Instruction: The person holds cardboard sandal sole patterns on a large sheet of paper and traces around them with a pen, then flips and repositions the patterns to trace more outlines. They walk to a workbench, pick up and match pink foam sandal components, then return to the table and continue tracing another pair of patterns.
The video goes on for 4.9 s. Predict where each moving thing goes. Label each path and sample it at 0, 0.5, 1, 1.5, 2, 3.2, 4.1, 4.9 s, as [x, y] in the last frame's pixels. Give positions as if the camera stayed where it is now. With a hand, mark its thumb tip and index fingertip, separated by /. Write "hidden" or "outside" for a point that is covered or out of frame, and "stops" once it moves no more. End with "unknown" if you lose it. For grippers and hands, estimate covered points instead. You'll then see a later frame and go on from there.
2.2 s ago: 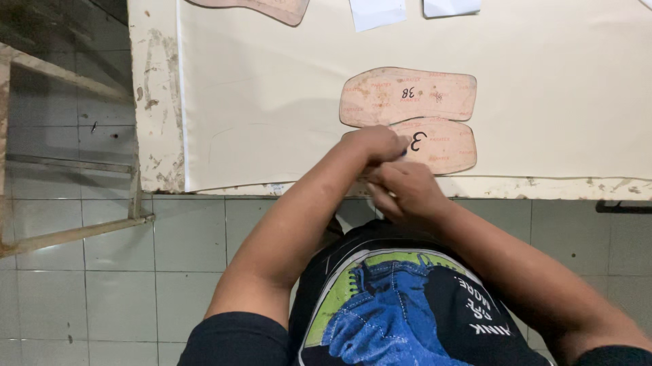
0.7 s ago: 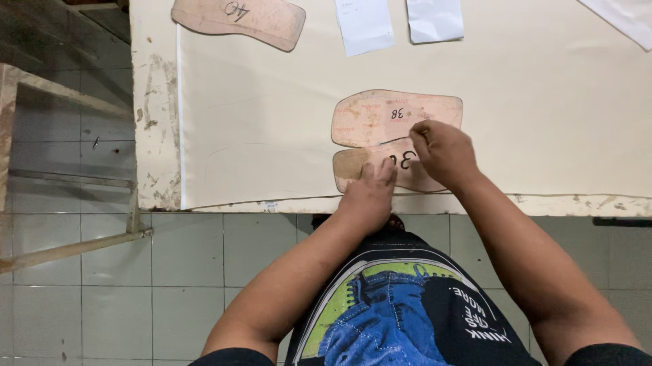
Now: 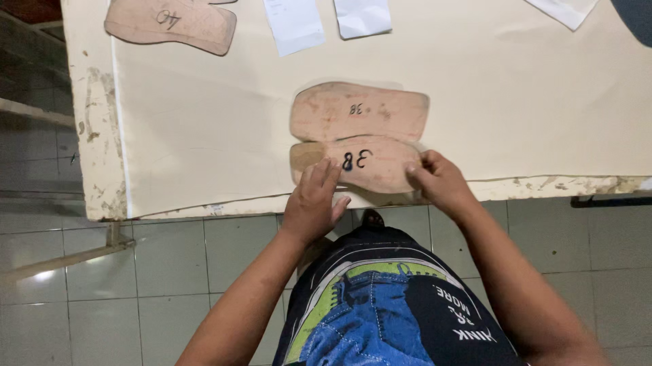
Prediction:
cardboard double sole pattern marked 38: [359, 137] [479, 124] [471, 123] [466, 124] stops
left hand: [347, 202]/[338, 164] [408, 174]/[389, 147] [409, 178]/[404, 152] [407, 181]/[402, 150] [406, 182]/[400, 153] [406, 180]/[400, 151] [403, 181]/[400, 149] [447, 194]/[446, 172]
right hand: [413, 168]/[417, 164] [542, 162]/[553, 136] [527, 162]/[540, 143] [528, 166]/[539, 144] [527, 168]/[537, 147] [529, 169]/[537, 150] [528, 168]/[535, 151] [432, 152]/[430, 151]

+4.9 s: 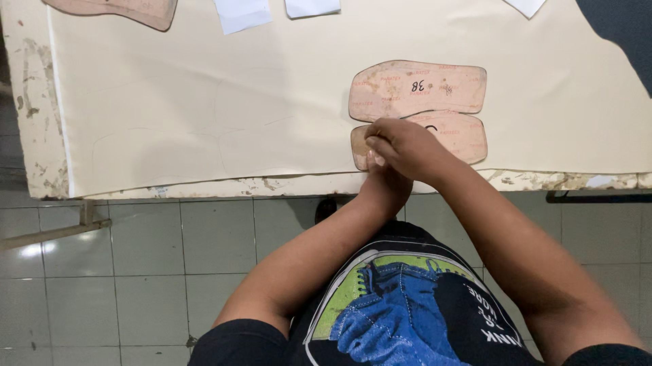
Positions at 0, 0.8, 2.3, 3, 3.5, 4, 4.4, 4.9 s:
thin yellow pen: hidden hidden hidden [497, 69] [478, 114] [495, 142] [456, 169] hidden
left hand: [400, 185]/[402, 162] [404, 169]/[407, 165] [403, 175]/[409, 155] [406, 178]/[418, 145] [405, 185]/[419, 148] [402, 173]/[415, 152] [420, 147]/[417, 153] [420, 133]/[411, 143]
right hand: [371, 141]/[372, 140] [357, 126]/[359, 125] [364, 64]/[366, 62] [502, 66]/[504, 66] [484, 111]/[486, 109] [500, 145]/[504, 142] [463, 172]/[467, 167] [387, 183]/[376, 170]

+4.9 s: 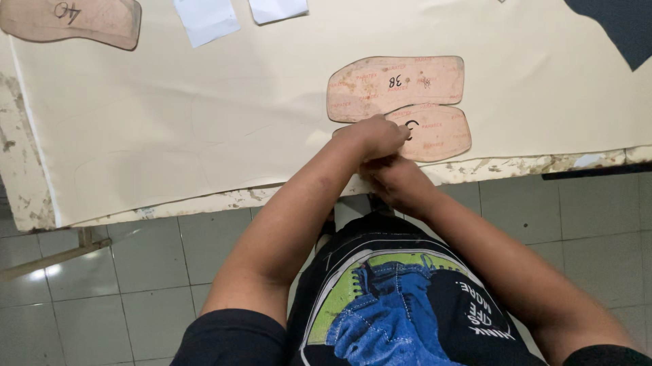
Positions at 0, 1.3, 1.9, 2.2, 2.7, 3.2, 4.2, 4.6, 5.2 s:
cardboard double sole pattern marked 38: [398, 109] [397, 110] [390, 116] [364, 125] [337, 134] [338, 134] [336, 138] stops
thin yellow pen: hidden [407, 107] [448, 122] [469, 129] [503, 142] [493, 137] [496, 80] [492, 82] [466, 89]
left hand: [402, 129]/[394, 139] [392, 186]/[398, 145] [337, 149]/[321, 138] [309, 157]/[298, 142] [272, 157]/[269, 150] [272, 156]/[269, 149] [271, 159]/[264, 157] [271, 159]/[265, 159] [268, 167]/[265, 157]
right hand: [372, 183]/[360, 171] [411, 103]/[413, 103] [475, 143]/[464, 135] [481, 136]/[471, 131] [483, 138]/[481, 131] [475, 138]/[476, 135] [476, 82]/[477, 79] [470, 83]/[472, 82] [445, 95]/[448, 91]

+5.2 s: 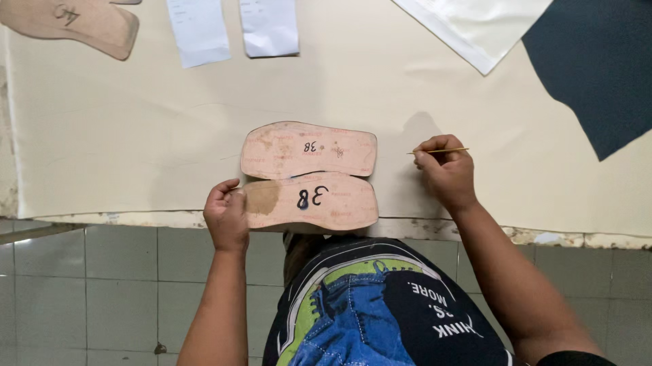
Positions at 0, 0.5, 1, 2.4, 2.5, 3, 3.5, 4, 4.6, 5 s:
cardboard double sole pattern marked 38: [310, 176] [176, 142] [182, 140] [181, 137] [178, 139] [53, 132] [207, 155] [245, 156] [244, 155] [168, 137]
cardboard double sole pattern marked 39 and 40: [69, 16] [69, 16] [69, 16] [69, 16] [69, 16] [69, 16] [69, 16] outside [45, 21] [63, 99]
thin yellow pen: [439, 151] [329, 132] [323, 139] [328, 189] [332, 188] [342, 179] hidden hidden hidden hidden
left hand: [240, 192]/[239, 181] [134, 199]/[127, 192] [142, 199]/[139, 193] [146, 198]/[140, 189] [138, 198]/[134, 189] [53, 213]/[47, 203] [136, 169]/[143, 158] [77, 34]/outside [4, 68]/[4, 40] [52, 146]/[75, 121]
right hand: [419, 154]/[423, 150] [315, 137]/[316, 133] [309, 140]/[311, 138] [313, 190]/[314, 189] [317, 190]/[319, 188] [333, 178]/[323, 170] [260, 179]/[269, 171] [269, 192]/[290, 189] [282, 197]/[285, 189] [217, 178]/[229, 170]

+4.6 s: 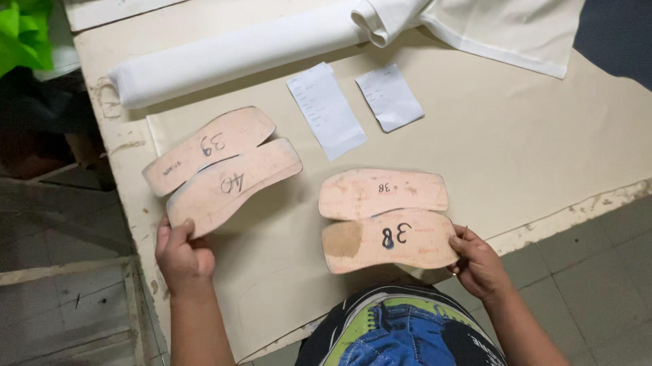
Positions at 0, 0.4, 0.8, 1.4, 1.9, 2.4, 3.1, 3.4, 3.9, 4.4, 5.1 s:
cardboard double sole pattern marked 38: [387, 218] [329, 227] [344, 224] [368, 276] [348, 223] [282, 183] [169, 165] [179, 193] [212, 208] [229, 208] [260, 203]
cardboard double sole pattern marked 39 and 40: [222, 168] [251, 228] [354, 172] [367, 266] [348, 228] [281, 187] [170, 165] [179, 195] [213, 212] [230, 211] [263, 205]
thin yellow pen: hidden hidden hidden hidden hidden [426, 222] [426, 220] [423, 219] [415, 215] hidden hidden
left hand: [189, 222]/[174, 199] [243, 277]/[243, 247] [271, 284]/[286, 246] [317, 273]/[316, 257] [306, 254]/[314, 248] [273, 237]/[274, 232] [200, 223]/[200, 215] [208, 248]/[208, 239] [224, 266]/[224, 255] [236, 268]/[241, 262] [258, 266]/[257, 259]
right hand: [452, 237]/[443, 231] [395, 244]/[390, 235] [407, 246]/[407, 233] [411, 243]/[411, 220] [413, 228]/[407, 221] [414, 226]/[417, 216] [414, 225]/[418, 215] [412, 226]/[417, 214] [407, 222]/[412, 209] [358, 187]/[363, 167] [366, 185]/[369, 158]

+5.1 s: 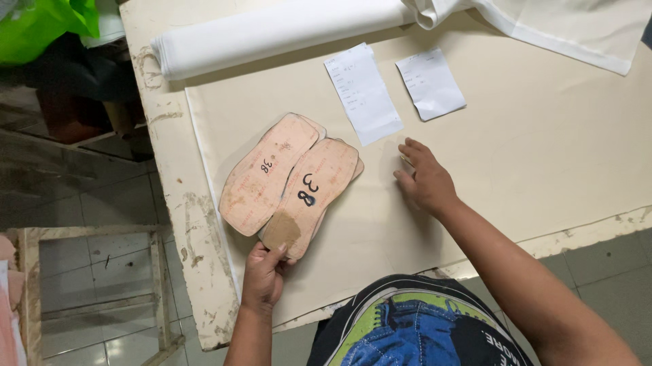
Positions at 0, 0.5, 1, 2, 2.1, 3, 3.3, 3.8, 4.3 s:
cardboard double sole pattern marked 38: [288, 183] [287, 183] [270, 178] [270, 180] [271, 179] [298, 237] [305, 306] outside outside
cardboard double sole pattern marked 39 and 40: [292, 185] [292, 185] [275, 180] [275, 181] [276, 181] [299, 232] [303, 305] outside outside
left hand: [282, 244]/[282, 238] [277, 243]/[280, 233] [270, 245]/[273, 237] [273, 242]/[278, 235] [273, 244]/[278, 232] [267, 302]/[269, 288] outside outside outside
right hand: [398, 173]/[403, 146] [385, 170]/[389, 140] [385, 176]/[391, 143] [384, 175]/[387, 146] [384, 175]/[387, 146] [369, 231]/[371, 226] [370, 281]/[369, 276] [298, 349]/[288, 329] outside

